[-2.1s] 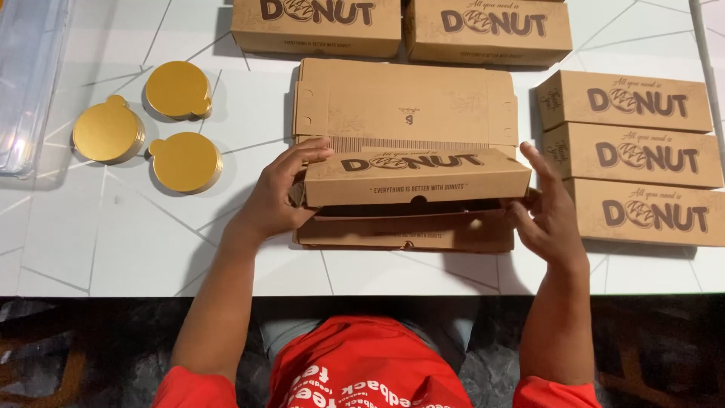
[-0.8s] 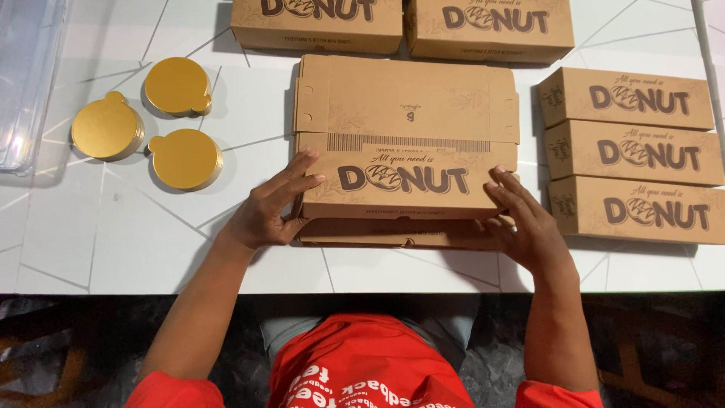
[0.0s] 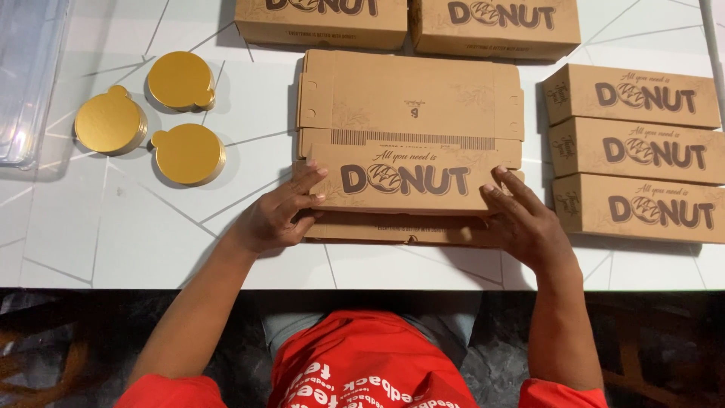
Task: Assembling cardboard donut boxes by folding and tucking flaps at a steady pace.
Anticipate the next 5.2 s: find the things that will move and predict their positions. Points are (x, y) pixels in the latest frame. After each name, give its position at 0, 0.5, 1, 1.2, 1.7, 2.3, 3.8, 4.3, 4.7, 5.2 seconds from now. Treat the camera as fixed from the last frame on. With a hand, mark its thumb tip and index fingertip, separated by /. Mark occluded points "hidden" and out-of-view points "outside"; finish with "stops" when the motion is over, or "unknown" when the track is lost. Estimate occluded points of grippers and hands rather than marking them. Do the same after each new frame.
folded brown donut box: (404, 181) (401, 180) (402, 180) (401, 180) (402, 181) (406, 180) (410, 175) (472, 153) (684, 60) (677, 78)
left hand: (323, 209)/(328, 199) (373, 218)/(360, 153) (358, 221)/(354, 153) (357, 221)/(354, 153) (351, 221)/(354, 155) (374, 224)/(368, 150) (342, 207)/(337, 171) (354, 217)/(335, 169) (346, 230)/(335, 189) (345, 227)/(333, 189)
right hand: (482, 214)/(479, 189) (447, 223)/(460, 175) (369, 219)/(377, 161) (425, 220)/(441, 156) (378, 224)/(381, 154) (434, 222)/(450, 153) (467, 202)/(500, 176) (553, 170)/(590, 158) outside outside

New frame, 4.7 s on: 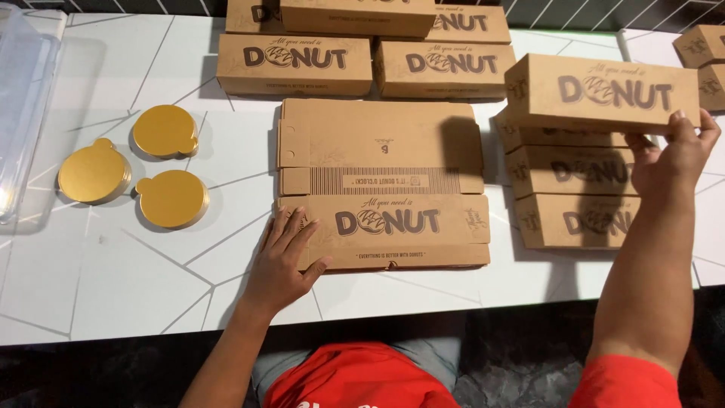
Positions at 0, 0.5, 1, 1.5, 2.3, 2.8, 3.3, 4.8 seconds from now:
folded brown donut box: (606, 95) (607, 109) (601, 113) stops
left hand: (328, 261)/(315, 222) (326, 259)/(312, 222) (324, 258)/(311, 223) (325, 259)/(313, 224) (325, 261)/(313, 225) (328, 276)/(318, 227) (324, 278)/(316, 235) (285, 226)/(308, 221)
right hand: (676, 118)/(695, 109) (673, 112)/(661, 119) (663, 116)/(661, 123) (660, 132)/(657, 132) (542, 124)/(564, 96) (437, 259)/(434, 212) (452, 272)/(442, 235) (495, 220)/(471, 218)

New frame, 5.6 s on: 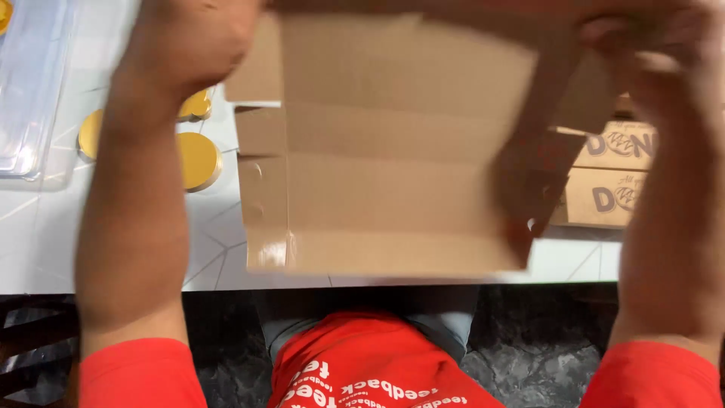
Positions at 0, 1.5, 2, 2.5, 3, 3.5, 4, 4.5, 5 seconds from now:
flat cardboard donut box blank: (402, 130) (397, 190) (400, 191) (398, 190) (398, 189) (398, 190) (397, 189) (403, 184) (393, 170)
left hand: (282, 1)/(228, 17) (373, 138)/(378, 110) (403, 137)/(404, 108) (336, 131)/(337, 104) (336, 130)/(337, 103) (400, 136)/(397, 112) (343, 121)/(342, 100) (344, 119)/(345, 103) (335, 130)/(356, 126)
right hand: (596, 39)/(587, 41) (400, 143)/(402, 107) (425, 141)/(442, 107) (408, 140)/(415, 106) (419, 139)/(435, 106) (429, 140)/(447, 109) (434, 137)/(446, 108) (447, 125)/(449, 100) (450, 140)/(439, 122)

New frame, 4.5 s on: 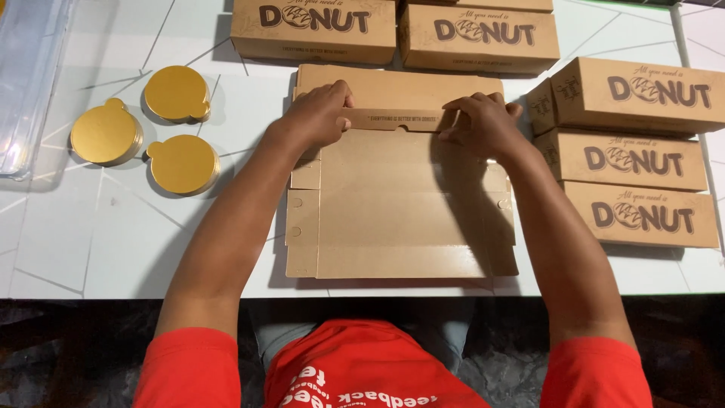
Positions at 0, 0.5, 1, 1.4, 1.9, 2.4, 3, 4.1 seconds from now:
flat cardboard donut box blank: (400, 193) (390, 179) stops
left hand: (343, 127)/(344, 111) (334, 139)/(354, 135) (363, 168)/(360, 135) (374, 169)/(373, 132) (376, 173)/(372, 132) (351, 168)/(341, 128) (346, 169)/(338, 128) (357, 208)/(354, 191)
right hand: (445, 135)/(448, 110) (449, 151)/(438, 133) (422, 175)/(427, 140) (400, 166)/(404, 132) (429, 164)/(441, 130) (425, 166)/(441, 129) (431, 167)/(444, 132) (438, 195)/(432, 179)

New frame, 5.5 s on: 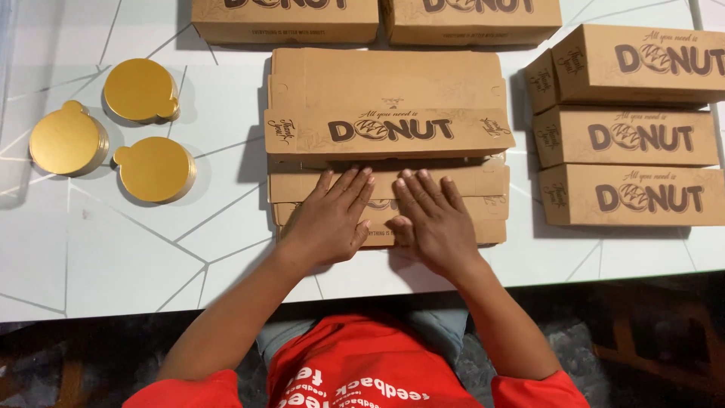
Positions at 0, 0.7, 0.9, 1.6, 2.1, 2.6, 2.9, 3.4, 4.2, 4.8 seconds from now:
flat cardboard donut box blank: (389, 159) (388, 159) (388, 158) (388, 154) (392, 148) (385, 129) (386, 129) (384, 128) (385, 129) (386, 159)
left hand: (368, 225)/(372, 185) (342, 213)/(329, 181) (337, 209)/(323, 179) (319, 193)/(322, 174) (318, 175)/(312, 169) (350, 149)/(340, 111) (374, 162)/(364, 118) (342, 171)/(321, 122) (337, 175)/(314, 122) (321, 246)/(316, 221)
right hand: (399, 217)/(400, 182) (438, 211)/(449, 178) (390, 219)/(398, 182) (450, 204)/(444, 164) (471, 181)/(461, 170) (437, 137)/(447, 110) (398, 153)/(405, 115) (428, 159)/(443, 120) (424, 163)/(443, 113) (452, 238)/(456, 216)

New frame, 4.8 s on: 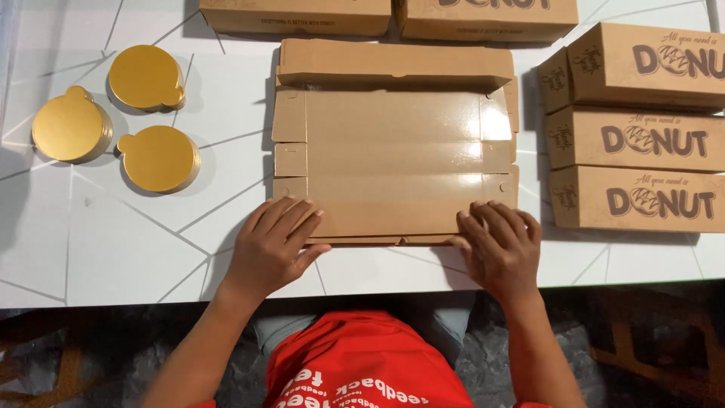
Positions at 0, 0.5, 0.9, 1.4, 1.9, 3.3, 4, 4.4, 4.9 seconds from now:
left hand: (326, 239)/(321, 214) (307, 238)/(306, 228) (277, 246)/(301, 250) (281, 224)/(310, 230) (368, 228)/(355, 198) (400, 228)/(392, 172) stops
right hand: (458, 236)/(463, 213) (490, 233)/(504, 213) (512, 242)/(501, 231) (511, 230)/(504, 212) (485, 229)/(526, 206) (467, 215)/(518, 184) (457, 207)/(485, 172) (436, 188)/(464, 149) (445, 182)/(459, 148)

